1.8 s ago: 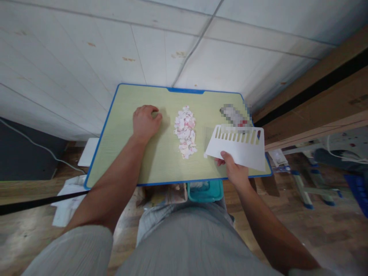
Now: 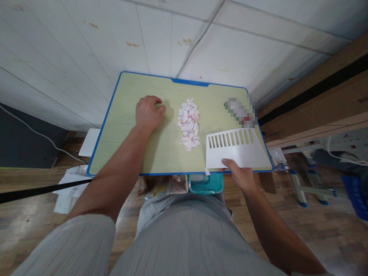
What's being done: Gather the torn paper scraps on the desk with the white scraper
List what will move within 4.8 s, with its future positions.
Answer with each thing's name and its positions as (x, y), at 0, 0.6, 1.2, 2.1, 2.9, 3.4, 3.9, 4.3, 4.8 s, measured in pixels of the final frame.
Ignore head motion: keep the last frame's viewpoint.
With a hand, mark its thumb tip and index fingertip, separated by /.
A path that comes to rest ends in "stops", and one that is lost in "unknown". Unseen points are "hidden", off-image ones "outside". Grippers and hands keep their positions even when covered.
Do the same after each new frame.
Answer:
white slotted plastic scraper: (235, 150) (235, 150) (222, 142) (222, 141) (214, 144) (222, 143) (219, 145) (230, 154) (233, 151)
right hand: (220, 158)/(223, 167) (221, 158)/(226, 168) (208, 151)/(211, 164) (206, 145)/(207, 159) (196, 152)/(198, 159) (202, 149)/(206, 164) (202, 154)/(204, 161) (213, 164)/(220, 176) (217, 160)/(223, 172)

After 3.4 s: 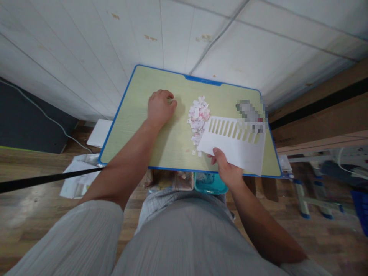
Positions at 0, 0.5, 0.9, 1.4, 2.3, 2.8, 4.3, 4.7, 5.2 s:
white slotted plastic scraper: (233, 143) (229, 145) (240, 155) (243, 153) (239, 148) (241, 148) (237, 149) (240, 143) (242, 146)
right hand: (211, 148)/(213, 163) (210, 152)/(212, 160) (221, 163)/(227, 176) (225, 160)/(230, 172) (223, 157)/(227, 171) (223, 155)/(227, 170) (223, 158)/(227, 166) (220, 148)/(220, 164) (223, 151)/(226, 168)

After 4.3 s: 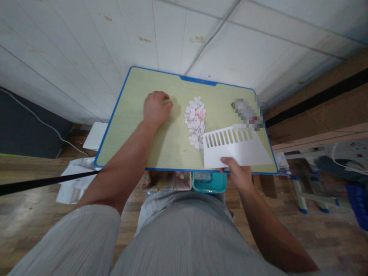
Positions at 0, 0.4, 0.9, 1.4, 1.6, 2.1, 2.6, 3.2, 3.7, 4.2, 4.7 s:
white slotted plastic scraper: (233, 147) (236, 142) (238, 145) (236, 149) (241, 149) (239, 150) (239, 148) (237, 148) (239, 136) (238, 131) (237, 134)
left hand: (169, 103)/(169, 100) (168, 104)/(169, 102) (168, 103)/(169, 101) (167, 103)/(168, 100) (167, 103)/(168, 100) (166, 98)/(166, 97) (157, 122)/(155, 115) (156, 122)/(154, 115) (156, 120)/(153, 116) (175, 95)/(174, 89) (175, 102)/(173, 96)
right hand: (220, 157)/(224, 165) (217, 147)/(217, 163) (220, 150)/(223, 167) (218, 156)/(223, 170) (224, 158)/(228, 169) (225, 158)/(228, 166) (223, 153)/(227, 157) (222, 154)/(226, 158) (221, 142)/(222, 146) (222, 138)/(219, 146) (222, 142)/(221, 151)

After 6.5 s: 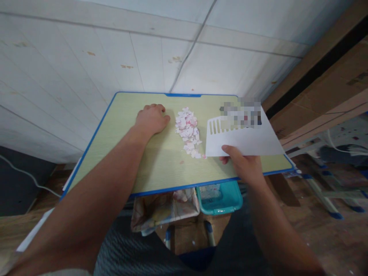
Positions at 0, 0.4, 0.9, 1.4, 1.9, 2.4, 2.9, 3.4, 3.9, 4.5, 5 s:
white slotted plastic scraper: (240, 135) (243, 137) (241, 142) (239, 145) (234, 135) (241, 136) (239, 143) (240, 138) (234, 139) (215, 149) (223, 139)
right hand: (221, 147)/(225, 159) (224, 150)/(230, 165) (226, 154)/(234, 164) (227, 156)/(234, 165) (218, 148)/(225, 164) (224, 149)/(228, 161) (228, 154)/(236, 161) (225, 151)/(232, 164) (217, 153)/(225, 169) (196, 165)/(209, 181) (204, 152)/(208, 166)

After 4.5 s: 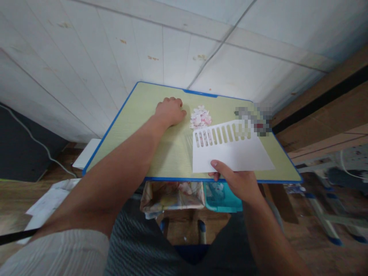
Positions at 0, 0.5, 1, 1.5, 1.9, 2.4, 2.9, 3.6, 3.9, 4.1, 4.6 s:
white slotted plastic scraper: (229, 147) (237, 139) (227, 143) (243, 140) (249, 139) (251, 143) (243, 142) (244, 134) (248, 134) (250, 134) (245, 139)
pile of torn paper scraps: (201, 123) (200, 125) (200, 121) (201, 126) (202, 129) (202, 130) (205, 128) (205, 130) stops
left hand: (182, 112)/(180, 107) (182, 112)/(181, 107) (183, 112)/(181, 107) (183, 112)/(181, 107) (183, 111)/(180, 107) (181, 111)/(179, 107) (176, 113)/(171, 107) (158, 116)/(151, 111) stops
right hand: (209, 159)/(218, 177) (216, 149)/(218, 164) (208, 157)/(214, 168) (225, 150)/(227, 161) (229, 149)/(232, 160) (235, 153)/(240, 162) (234, 152)/(236, 155) (227, 142)/(229, 147) (231, 142)/(232, 146) (232, 141)/(234, 148) (231, 147)/(235, 151)

